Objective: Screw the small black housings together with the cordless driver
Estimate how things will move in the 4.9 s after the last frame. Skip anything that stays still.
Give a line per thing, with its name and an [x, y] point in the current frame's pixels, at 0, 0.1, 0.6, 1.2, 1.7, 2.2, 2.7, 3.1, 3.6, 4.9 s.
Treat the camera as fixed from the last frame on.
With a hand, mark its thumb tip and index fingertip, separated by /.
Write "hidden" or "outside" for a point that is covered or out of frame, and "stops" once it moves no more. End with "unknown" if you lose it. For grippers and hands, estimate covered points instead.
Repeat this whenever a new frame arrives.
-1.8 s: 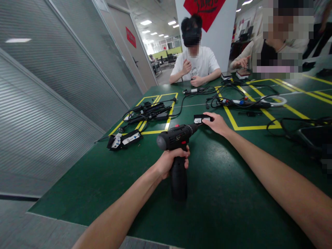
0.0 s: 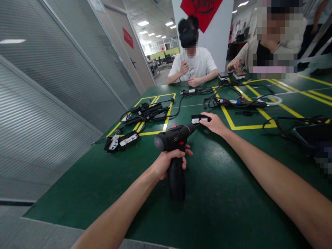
black cordless driver: [175, 153] [175, 153] [173, 152] [200, 179] [203, 184] stops
left hand: [185, 154]/[190, 148] [185, 154]/[190, 148] [187, 158]/[189, 148] [199, 188]/[203, 171] [198, 195]/[207, 157] [200, 132]/[199, 117] [199, 129]/[201, 121] [199, 129]/[201, 121] [199, 129]/[201, 121] [196, 126]/[197, 121]
right hand: [201, 121]/[200, 114] [201, 121]/[200, 114] [201, 121]/[200, 114] [213, 109]/[205, 110] [207, 117]/[205, 113] [207, 118]/[204, 116] [206, 118]/[203, 117] [206, 118]/[203, 117] [210, 108]/[206, 108] [204, 113]/[201, 115]

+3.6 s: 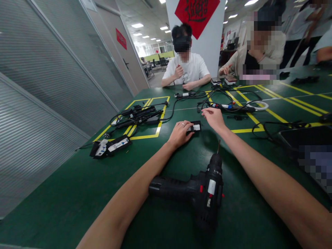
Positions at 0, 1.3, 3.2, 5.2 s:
small black housing: [194, 127] [192, 126] [74, 194] [74, 194]
left hand: [193, 133]/[195, 125] [190, 130]/[191, 125] [82, 172]/[70, 168] unknown
right hand: [204, 112]/[200, 112] [198, 117]/[195, 119] [199, 120]/[198, 120] [204, 121]/[202, 122]

